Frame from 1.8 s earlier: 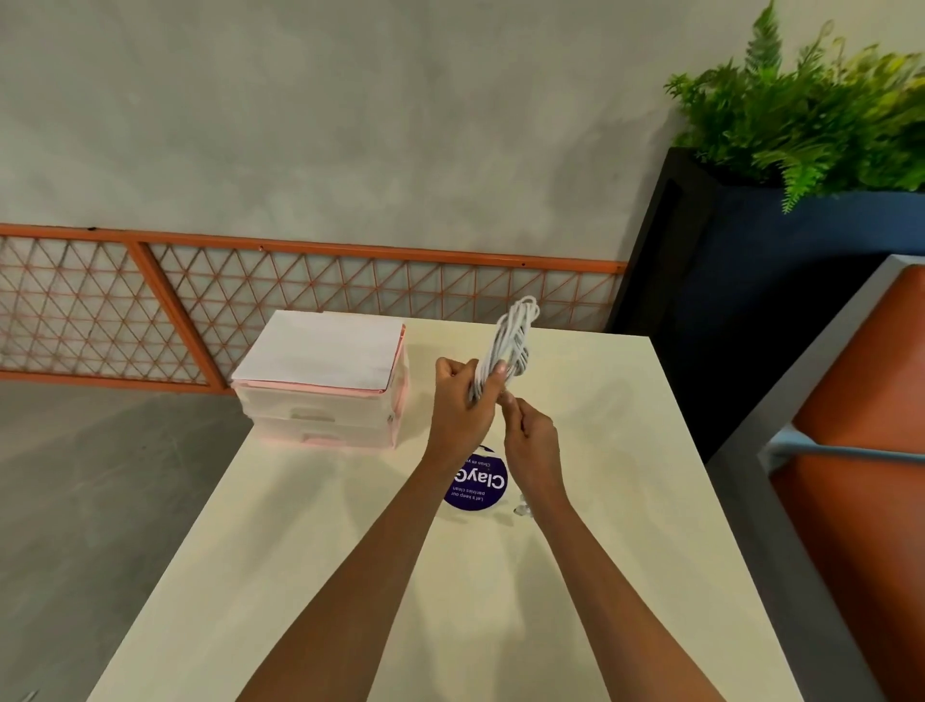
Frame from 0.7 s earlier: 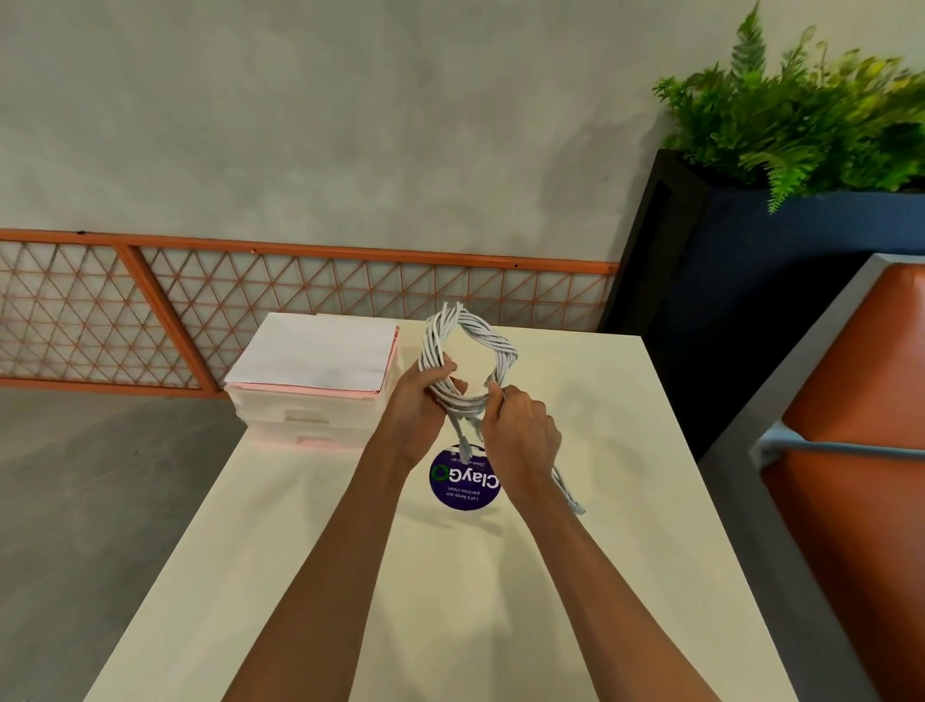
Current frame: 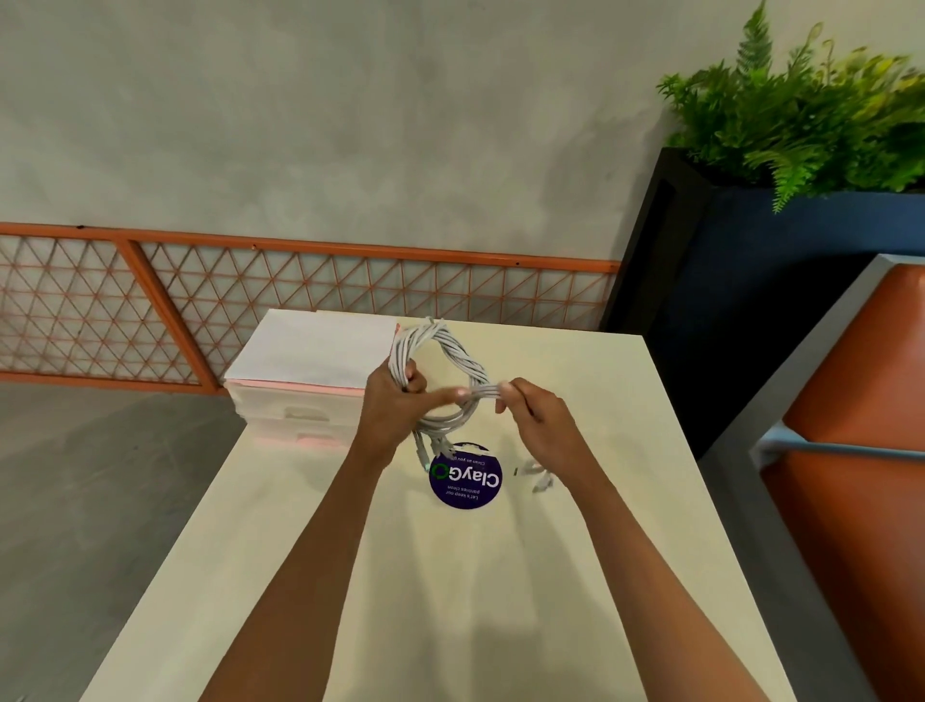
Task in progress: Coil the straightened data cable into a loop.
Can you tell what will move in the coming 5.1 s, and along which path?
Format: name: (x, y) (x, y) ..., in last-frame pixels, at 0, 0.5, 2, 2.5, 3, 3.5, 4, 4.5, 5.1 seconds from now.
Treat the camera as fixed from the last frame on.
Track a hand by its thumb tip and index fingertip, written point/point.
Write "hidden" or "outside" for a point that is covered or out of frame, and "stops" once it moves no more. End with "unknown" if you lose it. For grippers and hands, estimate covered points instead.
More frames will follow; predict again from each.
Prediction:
bundle of white data cables: (438, 379) (431, 376) (389, 367) (405, 367) (397, 360) (424, 360) (454, 367) (464, 383) (465, 395)
left hand: (467, 391)/(413, 383) (449, 381)/(405, 374) (418, 364)/(379, 374) (425, 362)/(381, 375) (424, 352)/(383, 366) (403, 331)/(399, 361) (399, 354)/(422, 379) (422, 375)/(440, 400) (435, 393)/(449, 391)
right hand: (504, 381)/(499, 414) (490, 374)/(470, 403) (473, 401)/(477, 411) (465, 421)/(476, 445) (477, 407)/(474, 423) (496, 409)/(489, 452) (466, 432)/(454, 440) (482, 433)/(480, 428) (486, 432)/(479, 417)

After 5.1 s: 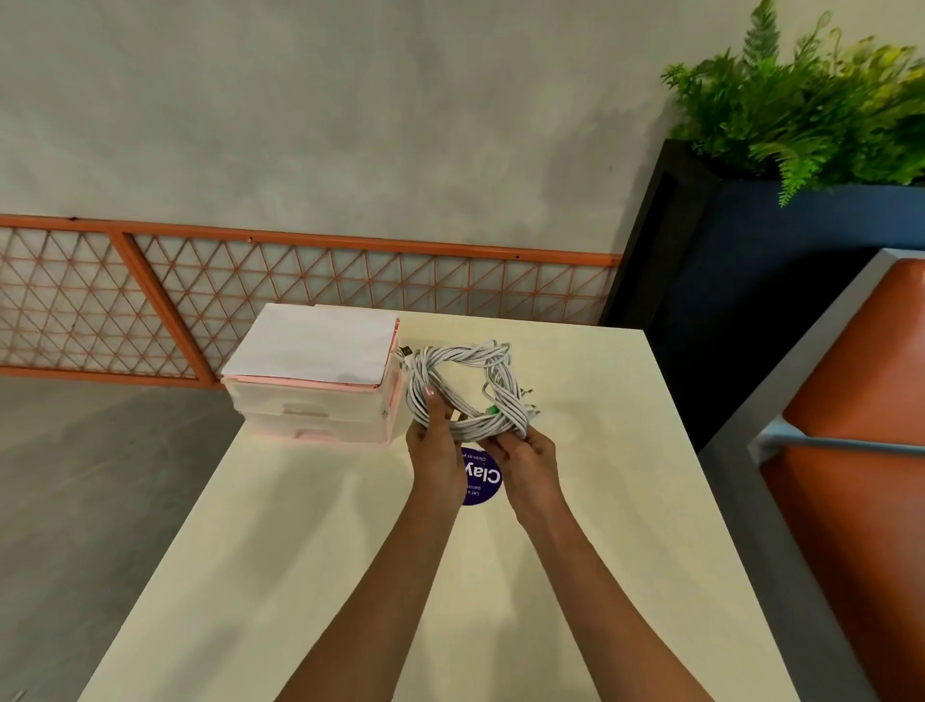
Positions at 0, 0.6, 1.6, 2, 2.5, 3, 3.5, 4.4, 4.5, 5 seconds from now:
bundle of white data cables: (467, 392) (468, 418) (488, 446) (488, 451) (487, 456) (480, 477) (485, 481) (494, 488) stops
left hand: (437, 390)/(451, 388) (439, 389)/(461, 393) (483, 413)/(493, 434) (484, 433)/(485, 444) (472, 429)/(492, 435) (454, 384)/(496, 437) (457, 409)/(486, 447) (415, 410)/(461, 462) (404, 417)/(449, 466) (472, 439)/(486, 467)
right hand: (488, 429)/(481, 415) (516, 385)/(537, 378) (505, 387)/(495, 391) (502, 398)/(498, 399) (505, 403)/(504, 403) (474, 416)/(468, 412) (485, 414)/(479, 416) (534, 427)/(528, 445) (540, 433)/(534, 450) (550, 433)/(535, 453)

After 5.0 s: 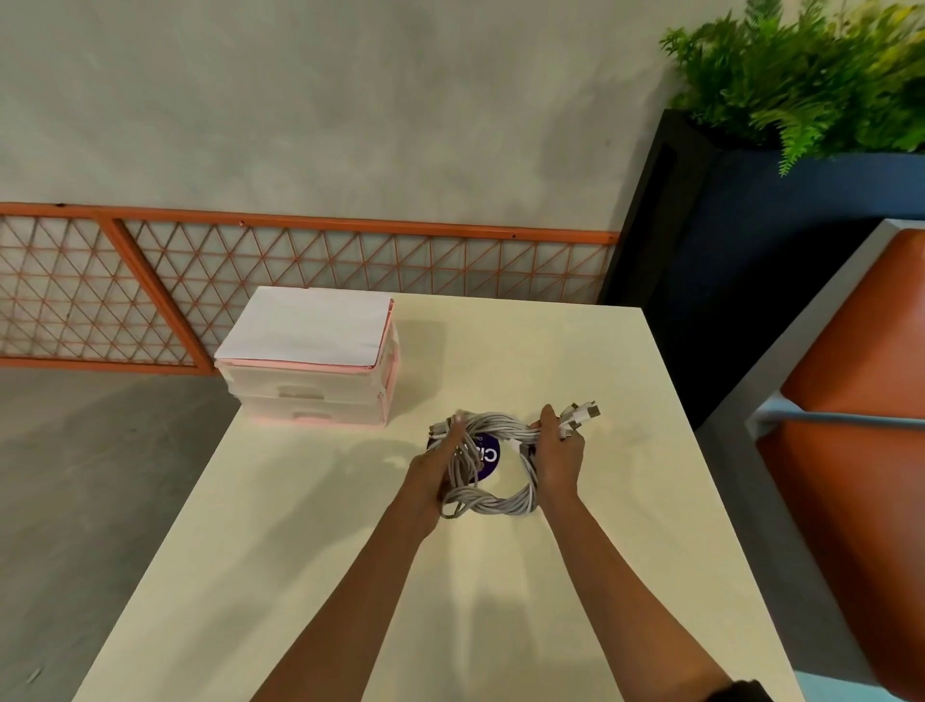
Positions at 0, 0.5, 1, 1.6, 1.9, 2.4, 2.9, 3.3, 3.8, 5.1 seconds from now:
left hand: (467, 418)/(482, 446) (471, 428)/(444, 403) (478, 442)/(467, 410) (493, 420)/(472, 454) (498, 444)/(476, 424) (463, 388)/(477, 383) (461, 419)/(484, 418) (465, 417)/(491, 442) (499, 444)/(505, 459) (487, 434)/(488, 446)
right hand: (546, 411)/(531, 431) (551, 400)/(538, 423) (549, 401)/(535, 422) (522, 400)/(524, 419) (520, 394)/(521, 411) (523, 384)/(521, 405) (521, 382)/(520, 404) (517, 375)/(522, 401) (509, 379)/(511, 404) (485, 406)/(486, 401)

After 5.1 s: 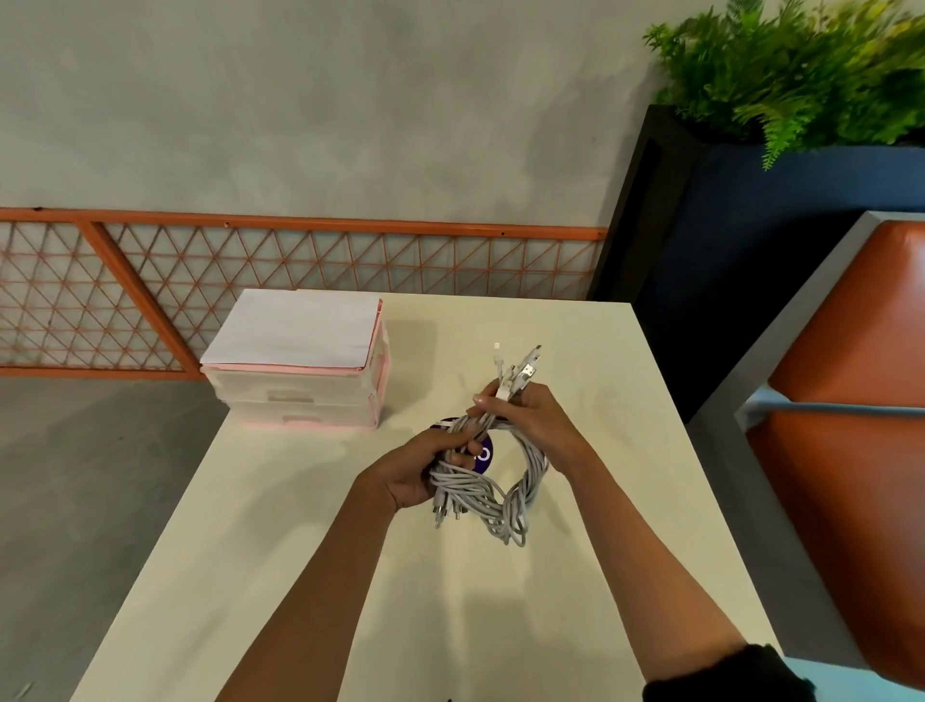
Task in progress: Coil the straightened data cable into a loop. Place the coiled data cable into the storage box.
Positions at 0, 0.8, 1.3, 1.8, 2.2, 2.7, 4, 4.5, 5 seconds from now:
bundle of white data cables: (491, 466) (480, 466) (467, 496) (458, 487) (464, 480) (470, 490) (493, 491) stops
left hand: (478, 433)/(479, 446) (494, 438)/(492, 418) (481, 450)/(481, 449) (460, 442)/(462, 446) (445, 449)/(432, 439) (452, 494)/(445, 453) (252, 414)/(220, 415) (244, 402)/(236, 405) (234, 401)/(220, 416)
right hand: (475, 406)/(475, 400) (512, 405)/(523, 391) (482, 400)/(491, 400) (470, 413)/(475, 461) (495, 423)/(494, 463) (506, 455)/(509, 461) (350, 411)/(373, 408) (345, 399)/(367, 418) (349, 409)/(365, 425)

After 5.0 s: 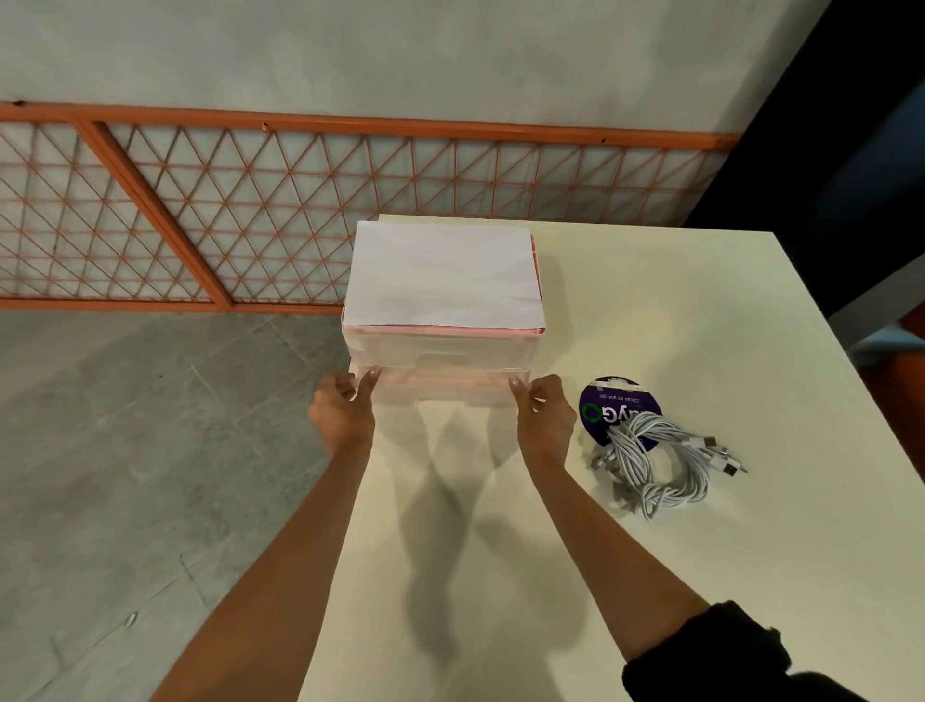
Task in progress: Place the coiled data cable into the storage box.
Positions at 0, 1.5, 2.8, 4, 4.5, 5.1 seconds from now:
bundle of white data cables: (659, 462) (659, 462) (550, 409) (446, 406) (445, 385) (445, 385)
translucent plastic drawer: (441, 386) (437, 426) (437, 426) (437, 426) (438, 427) (438, 415)
left hand: (373, 366)/(353, 381) (470, 386)/(463, 382) (555, 387)/(528, 396) (423, 436)/(397, 380) (399, 464)/(348, 405) (378, 445)/(351, 428)
right hand: (517, 375)/(530, 391) (608, 408)/(608, 416) (596, 396)/(630, 417) (483, 402)/(478, 412) (478, 449)/(524, 400) (491, 450)/(519, 419)

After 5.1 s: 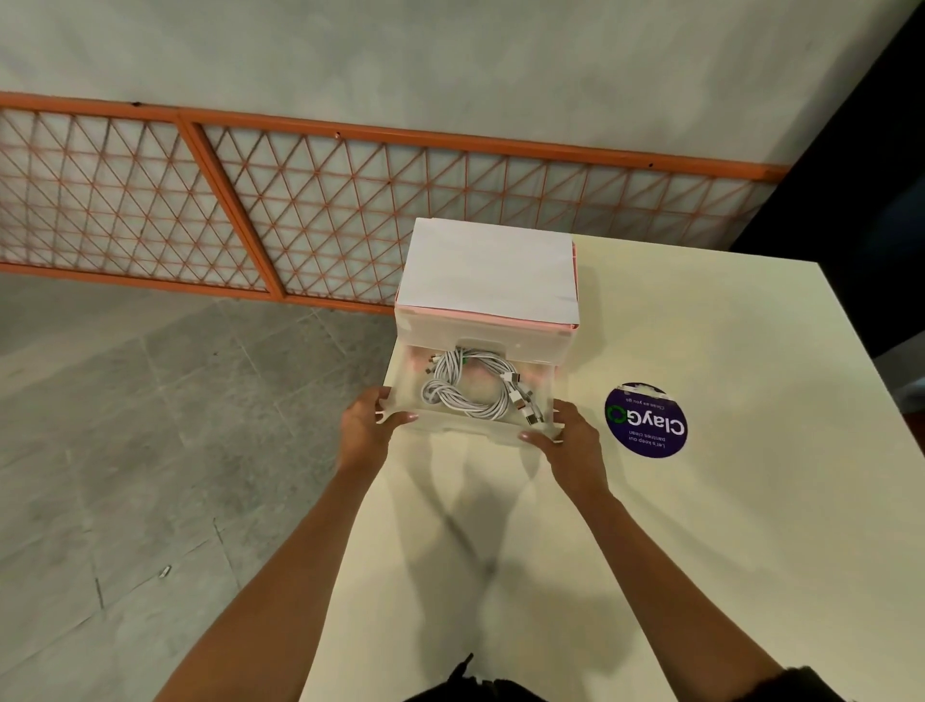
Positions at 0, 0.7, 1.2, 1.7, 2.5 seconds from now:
translucent plastic drawer: (471, 397) (482, 372) (479, 373) (478, 373) (479, 365)
left hand: (415, 417)/(392, 399) (435, 374)/(410, 341) (416, 382)/(407, 342) (417, 383)/(407, 338) (419, 359)/(408, 333)
right hand: (517, 432)/(546, 409) (532, 381)/(559, 355) (528, 382)/(562, 355) (527, 384)/(568, 350) (529, 367)/(559, 352)

